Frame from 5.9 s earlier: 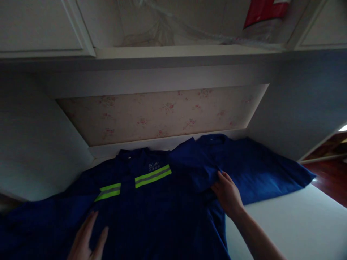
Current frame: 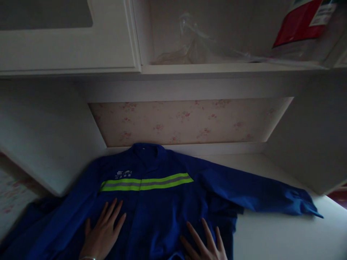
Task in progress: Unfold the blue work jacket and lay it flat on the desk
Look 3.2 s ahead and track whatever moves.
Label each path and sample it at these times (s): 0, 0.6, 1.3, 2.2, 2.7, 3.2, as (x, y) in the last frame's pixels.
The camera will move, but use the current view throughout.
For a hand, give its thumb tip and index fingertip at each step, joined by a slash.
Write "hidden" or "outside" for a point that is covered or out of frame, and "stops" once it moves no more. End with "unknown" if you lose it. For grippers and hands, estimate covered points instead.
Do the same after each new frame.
left hand: (119, 219)/(121, 204) (147, 210)/(147, 209) (162, 217)/(162, 225) stops

